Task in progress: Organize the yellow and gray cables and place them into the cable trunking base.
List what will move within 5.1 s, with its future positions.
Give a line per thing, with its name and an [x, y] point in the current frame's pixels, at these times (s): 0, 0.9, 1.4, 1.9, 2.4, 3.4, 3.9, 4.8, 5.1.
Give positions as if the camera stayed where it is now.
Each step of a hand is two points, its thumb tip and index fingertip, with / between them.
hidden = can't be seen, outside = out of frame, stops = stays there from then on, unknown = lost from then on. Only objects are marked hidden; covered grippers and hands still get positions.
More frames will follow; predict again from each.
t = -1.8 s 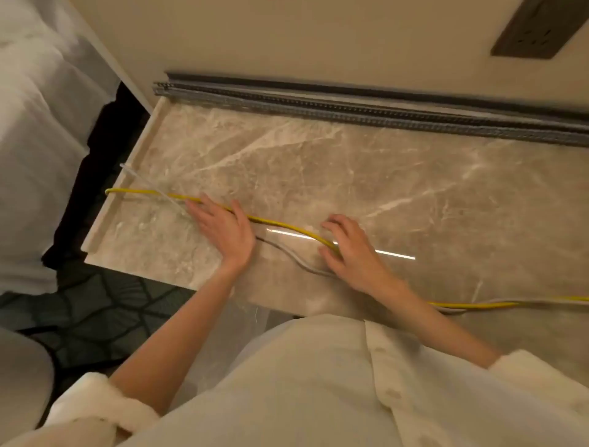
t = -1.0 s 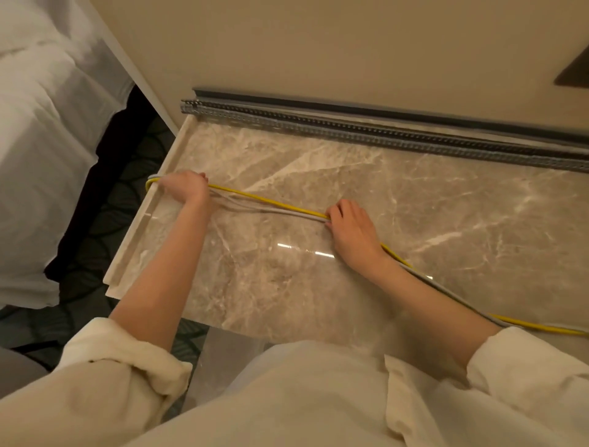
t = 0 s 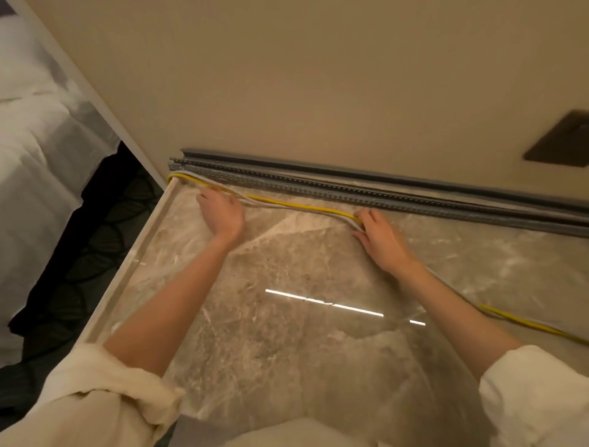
yellow and gray cables: [355, 221] [367, 233] [386, 237] [405, 170] [391, 191] [394, 199] stops
left hand: [232, 195]/[216, 193] [424, 279]/[426, 254] [452, 262]/[444, 258] [473, 176]/[480, 172] [465, 199]/[469, 193] [466, 208]/[463, 207] [462, 224]/[457, 213] [524, 234]/[537, 215] [524, 236]/[535, 215]
right hand: [354, 233]/[357, 219] [509, 317]/[533, 318] [558, 290]/[575, 293] outside outside/[588, 212] outside/[588, 218] outside outside outside

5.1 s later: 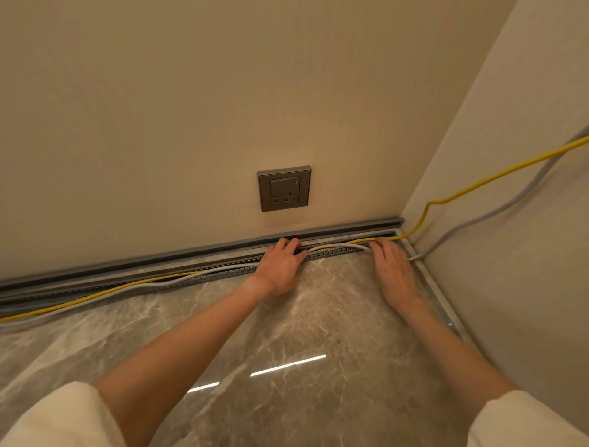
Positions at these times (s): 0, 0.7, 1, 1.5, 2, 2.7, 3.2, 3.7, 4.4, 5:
yellow and gray cables: [179, 276] [183, 275] [179, 277] [185, 277] [189, 277] [190, 277] [189, 277] [195, 275] [185, 279] [152, 283]
left hand: [302, 269]/[307, 247] [300, 270]/[307, 246] [300, 271]/[307, 245] [301, 273]/[307, 246] [302, 274]/[306, 247] [302, 275]/[305, 247] [302, 274]/[306, 246] [284, 280]/[295, 249] [133, 309]/[131, 281] [77, 318]/[82, 291]
right hand: [388, 275]/[377, 247] [399, 265]/[392, 257] [404, 254]/[400, 251] [386, 243]/[385, 231] [393, 263]/[386, 244] [391, 268]/[384, 237] [378, 266]/[392, 234] [353, 276]/[358, 238] [239, 303]/[227, 262] [178, 318]/[168, 276]

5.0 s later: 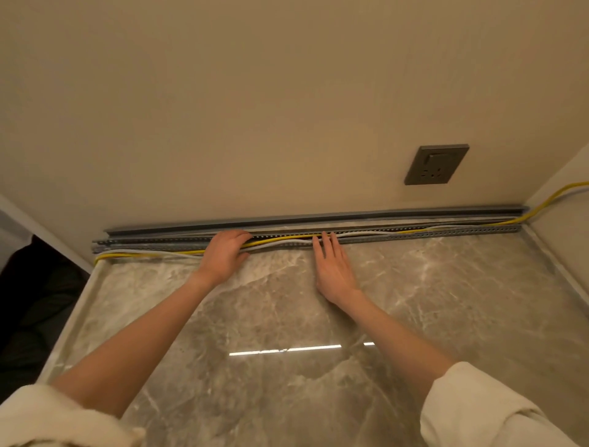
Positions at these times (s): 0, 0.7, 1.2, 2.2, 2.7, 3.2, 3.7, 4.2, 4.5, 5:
yellow and gray cables: [304, 237] [305, 238] [301, 239] [306, 239] [286, 241] [278, 242] stops
left hand: [246, 257]/[248, 237] [241, 245]/[242, 246] [233, 242]/[240, 245] [215, 257]/[225, 232] [108, 257]/[99, 247] [94, 252]/[102, 256] [97, 257]/[104, 261] [83, 236]/[85, 237] [85, 239]/[88, 239] [87, 241]/[86, 238]
right hand: [323, 269]/[318, 232] [323, 269]/[315, 235] [314, 262]/[308, 231] [267, 260]/[256, 229] [205, 251]/[176, 228] [196, 254]/[178, 238] [204, 250]/[181, 235] stops

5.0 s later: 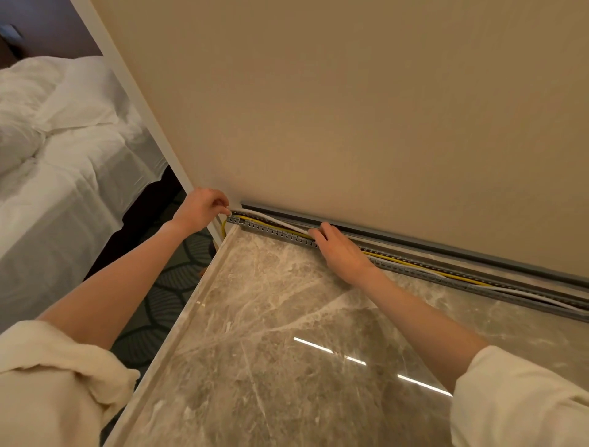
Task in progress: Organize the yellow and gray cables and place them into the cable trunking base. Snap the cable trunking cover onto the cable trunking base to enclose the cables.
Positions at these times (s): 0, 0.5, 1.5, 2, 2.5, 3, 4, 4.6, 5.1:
yellow and gray cables: [396, 261] [401, 266] [545, 319] [527, 307] outside stops
smooth gray trunking cover: [400, 241] [400, 241] [400, 241] [372, 224] [363, 231] [361, 232] [357, 236] [362, 249] [364, 248]
left hand: [227, 210]/[226, 208] [242, 230]/[243, 218] [448, 281]/[455, 254] [560, 302]/[573, 273] [558, 292]/[565, 283] [525, 283]/[546, 279] [552, 301]/[549, 288] outside outside
right hand: [330, 250]/[313, 229] [328, 255]/[312, 233] outside outside outside outside outside outside outside

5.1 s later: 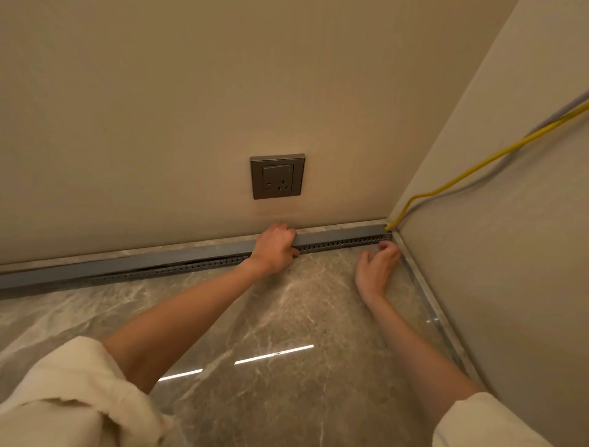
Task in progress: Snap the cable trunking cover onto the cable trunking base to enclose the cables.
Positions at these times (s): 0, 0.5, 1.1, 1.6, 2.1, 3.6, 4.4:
left hand: [297, 249]/[290, 241] [293, 254]/[287, 245] [294, 260]/[289, 251] [303, 256]/[294, 253] [305, 251]/[298, 252] [358, 250]/[350, 248] [337, 264]/[334, 254]
right hand: [367, 253]/[379, 245] [392, 221]/[388, 229] [413, 238]/[410, 235] [419, 234]/[416, 234] [426, 230]/[416, 235] [399, 237]/[400, 243] [398, 244]/[397, 245]

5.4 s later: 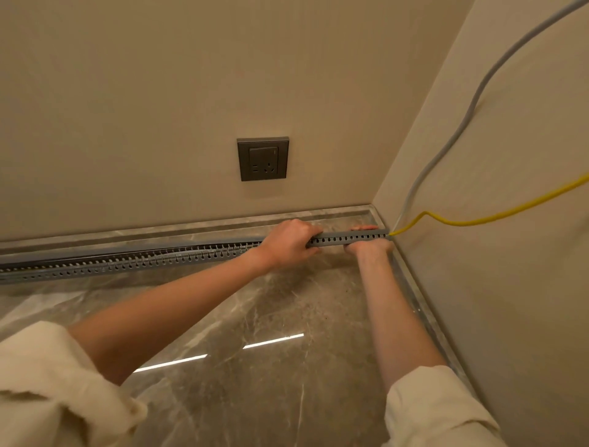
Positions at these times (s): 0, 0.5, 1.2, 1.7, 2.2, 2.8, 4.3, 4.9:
slotted gray trunking base: [161, 259] [146, 273] [161, 269] [151, 272] stops
smooth gray trunking cover: [161, 245] [149, 261] [159, 261] [130, 264] [112, 266] [57, 271] [41, 271] [51, 274]
left hand: [320, 249]/[314, 242] [270, 260]/[267, 252] [282, 256]/[278, 252] [217, 275]/[211, 240] [38, 288]/[34, 263] outside outside outside
right hand: [380, 241]/[373, 233] [378, 238]/[362, 234] [361, 248]/[369, 250] [292, 234]/[302, 226] [129, 259]/[133, 252] outside outside outside

